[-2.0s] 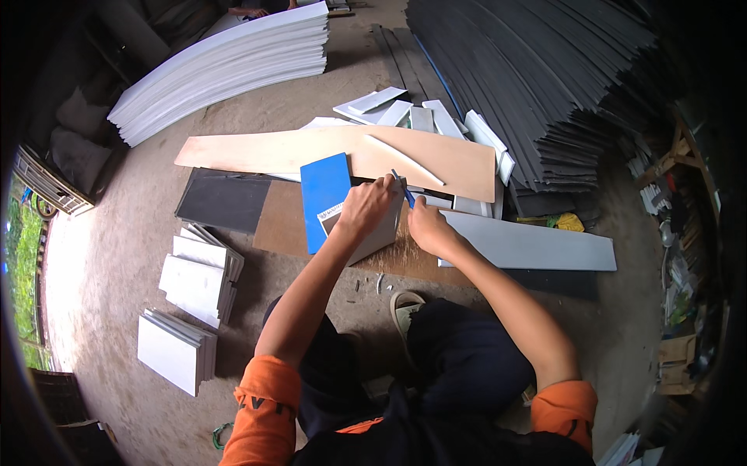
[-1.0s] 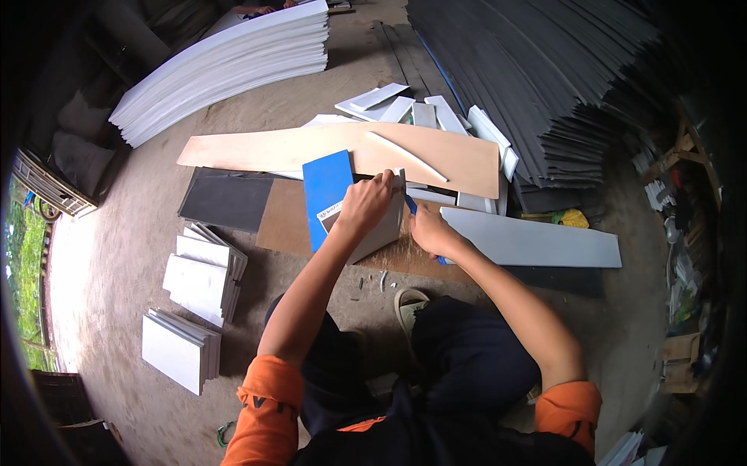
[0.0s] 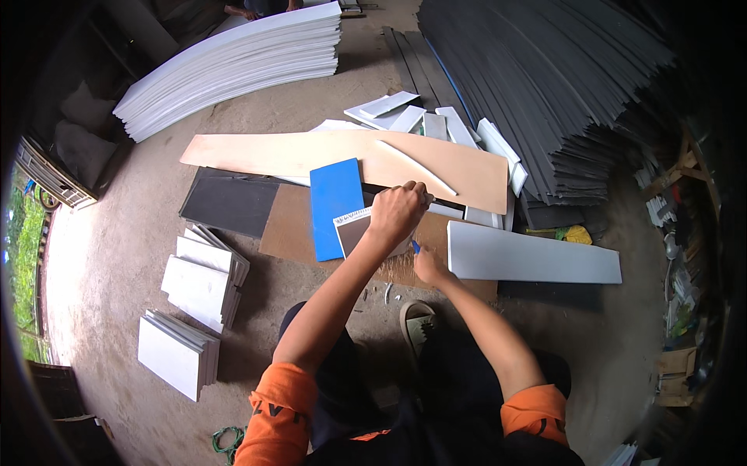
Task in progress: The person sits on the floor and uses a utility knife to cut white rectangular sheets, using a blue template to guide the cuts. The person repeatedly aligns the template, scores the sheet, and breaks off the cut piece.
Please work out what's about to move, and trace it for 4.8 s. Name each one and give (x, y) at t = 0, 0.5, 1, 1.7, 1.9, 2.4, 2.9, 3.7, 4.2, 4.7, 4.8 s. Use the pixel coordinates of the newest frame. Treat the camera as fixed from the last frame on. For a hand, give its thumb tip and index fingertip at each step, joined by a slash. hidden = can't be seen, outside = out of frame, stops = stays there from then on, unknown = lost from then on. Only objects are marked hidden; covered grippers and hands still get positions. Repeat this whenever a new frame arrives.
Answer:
blue utility knife: (416, 247) (404, 257) (399, 264) (428, 247) (474, 189) (506, 167) (510, 182) (469, 173) (458, 180) (395, 232) (390, 236)
short white rectangular sheet: (371, 232) (368, 228) (366, 223) (355, 233) (378, 204) (406, 190) (409, 204) (395, 204) (309, 157) (306, 183) (298, 197)
thin white offcut strip: hidden hidden hidden (452, 239) (482, 164) (442, 198) (550, 141) (527, 198) (468, 134) (442, 160) (442, 160)
left hand: (421, 200)/(413, 197) (413, 203)/(400, 197) (413, 209)/(403, 201) (389, 193)/(375, 184) (366, 165)/(352, 159) (358, 159)/(351, 151) (353, 160)/(345, 156) (318, 164)/(320, 173) (251, 190)/(259, 189) (269, 206)/(268, 202) (262, 226)/(260, 222)
right hand: (413, 254)/(420, 253) (403, 266)/(410, 267) (398, 273)/(404, 272) (424, 251)/(430, 251) (459, 196)/(470, 199) (474, 169)/(488, 168) (487, 174)/(497, 171) (475, 156)/(473, 154) (440, 176)/(444, 179) (404, 242)/(407, 226) (397, 247)/(403, 230)

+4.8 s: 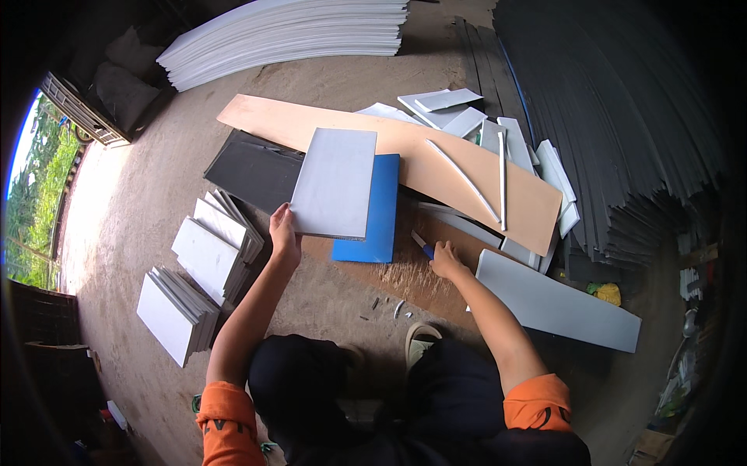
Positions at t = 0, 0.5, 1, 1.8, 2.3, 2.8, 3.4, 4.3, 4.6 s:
blue utility knife: (426, 248) hidden hidden (450, 266) (450, 266) (471, 258) (538, 319) (514, 288) (442, 243)
blue rectangular template: (378, 214) (378, 214) (378, 214) (378, 214) (378, 214) (378, 214) (378, 214) (378, 214) (344, 177)
short white rectangular sheet: (335, 184) (215, 238) (158, 329) (162, 319) stops
long white sheet: (558, 306) (558, 306) (558, 306) (558, 306) (558, 306) (558, 306) (552, 306) (474, 277) (463, 266)
left hand: (289, 207)/(289, 201) (201, 291)/(198, 283) (174, 366)/(171, 364) (182, 326)/(176, 327) (363, 260)/(363, 253) (375, 249)/(377, 245) (476, 292)/(470, 271) (350, 232)/(352, 236) (328, 228)/(314, 227)
right hand: (431, 260)/(442, 243) (264, 234)/(272, 243) (187, 316)/(190, 304) (250, 279)/(249, 271) (461, 267)/(470, 254) (473, 278)/(482, 265) (529, 326)/(530, 323) (503, 300)/(508, 296) (445, 263)/(455, 251)

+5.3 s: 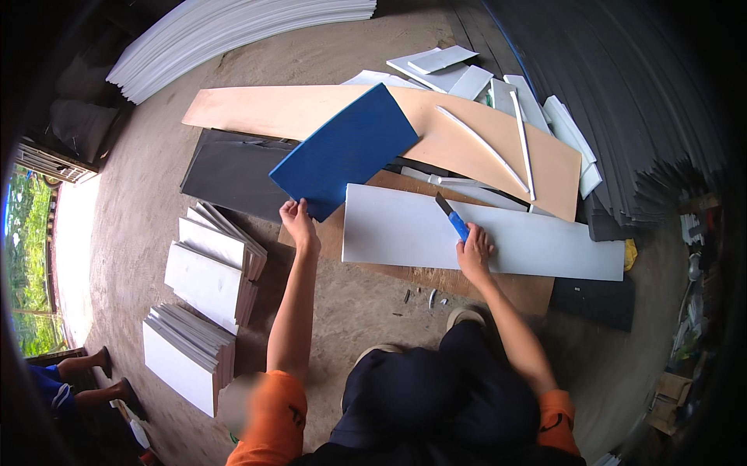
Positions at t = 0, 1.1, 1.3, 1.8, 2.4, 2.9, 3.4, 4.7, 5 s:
blue utility knife: (456, 221) (526, 241) (526, 241) (526, 241) (526, 241) (526, 241) (526, 241) (526, 235) (519, 231)
blue rectangular template: (343, 151) (417, 221) (409, 222) (409, 227) (409, 228) (411, 228) (412, 229) (421, 231) (423, 229)
long white sheet: (484, 236) (504, 240) stops
left hand: (300, 197)/(294, 199) (349, 224)/(345, 207) (350, 227)/(345, 209) (350, 235)/(345, 215) (348, 233)/(344, 217) (347, 233)/(343, 216) (346, 234)/(341, 217) (457, 276)/(466, 225) (455, 274)/(464, 221)
right hand: (460, 242)/(468, 225) (474, 231)/(487, 215) (466, 233)/(481, 214) (466, 242)/(480, 221) (465, 241)/(480, 220) (464, 243)/(479, 220) (467, 240)/(477, 225) (525, 250)/(535, 239) (514, 247)/(525, 237)

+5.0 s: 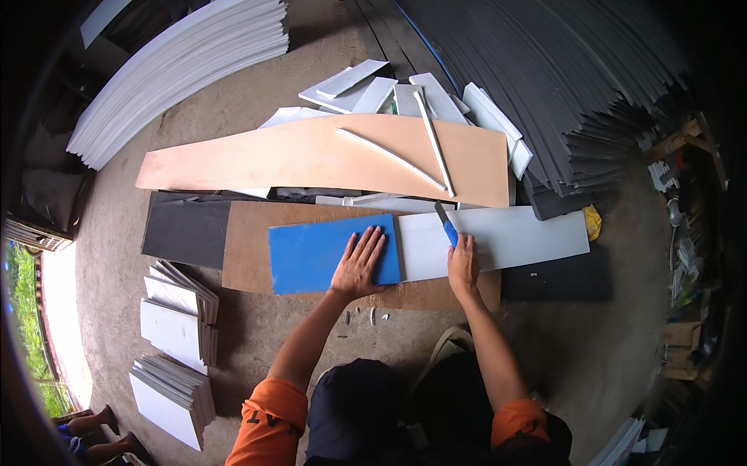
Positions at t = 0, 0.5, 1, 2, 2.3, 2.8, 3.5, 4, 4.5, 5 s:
blue utility knife: (449, 231) (418, 233) (408, 249) (408, 282) (410, 323) (407, 250) (409, 316) (412, 250) (408, 265) (413, 327)
right hand: (449, 248)/(460, 234) (417, 241)/(417, 256) (401, 238)/(410, 237) (398, 265)/(404, 263) (402, 304)/(410, 299) (400, 233)/(407, 233) (400, 293)/(408, 291) (405, 236)/(412, 236) (395, 243)/(402, 242) (405, 315)/(413, 313)

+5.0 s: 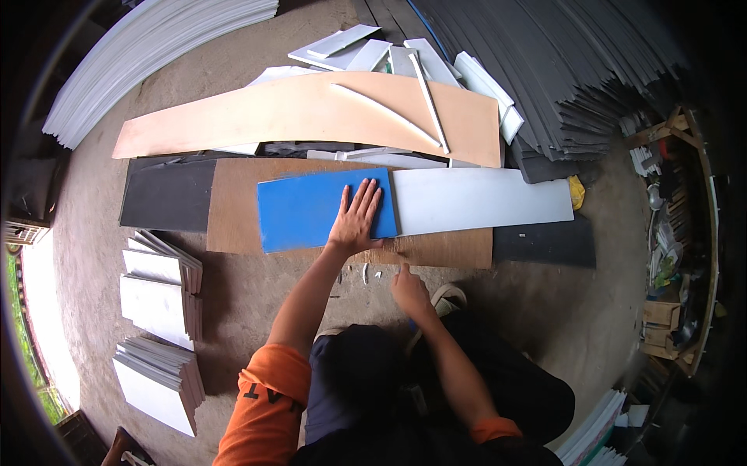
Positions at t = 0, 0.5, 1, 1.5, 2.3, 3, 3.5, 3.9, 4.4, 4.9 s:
blue utility knife: (407, 285) (421, 208) (419, 207) (442, 211) (458, 233) (486, 223) (469, 237) (444, 227) (441, 224) (434, 211)
blue rectangular template: (324, 209) (278, 197) (209, 170) stops
long white sheet: (423, 202) (423, 202) (423, 202) (435, 208) (465, 252) (465, 221) (474, 220) (474, 220) (475, 221) (481, 221)
left hand: (385, 241)/(379, 189) (341, 225)/(346, 193) (331, 192)/(327, 164) (379, 216)/(374, 180) (353, 224)/(352, 212) (429, 213)/(426, 201) (423, 200)/(423, 189) (417, 205)/(420, 194) (422, 205)/(423, 194) (425, 211)/(421, 202)
right hand: (398, 274)/(406, 272) (416, 208)/(421, 212) (413, 207)/(419, 209) (437, 210)/(440, 211) (460, 225)/(463, 220) (494, 202)/(492, 204) (458, 238)/(464, 230) (443, 235)/(446, 238) (435, 229)/(441, 234) (427, 221)/(436, 224)

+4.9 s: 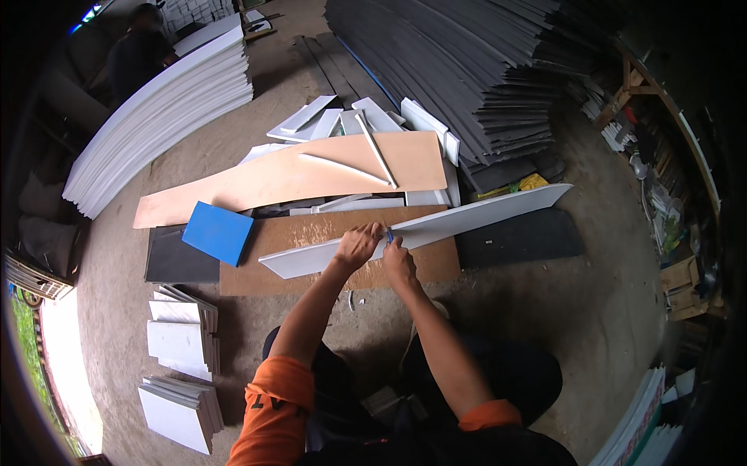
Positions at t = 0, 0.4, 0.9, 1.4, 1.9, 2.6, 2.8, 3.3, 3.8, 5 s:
blue utility knife: (390, 236) (393, 248) (395, 253) (394, 248) (399, 270) (398, 274) (400, 272) (403, 274) (401, 281) (401, 287)
long white sheet: (418, 231) (416, 233) (416, 234) (415, 234) (412, 238) (408, 238) (410, 235) (416, 235) (414, 239) (405, 241)
right hand: (386, 245)/(395, 247) (391, 257)/(400, 257) (393, 260)/(401, 261) (389, 254)/(397, 254) (390, 253)/(396, 258) (385, 252)/(388, 257) (384, 251)/(387, 256) (383, 253)/(389, 258) (381, 256)/(386, 258) (385, 261)/(391, 266)

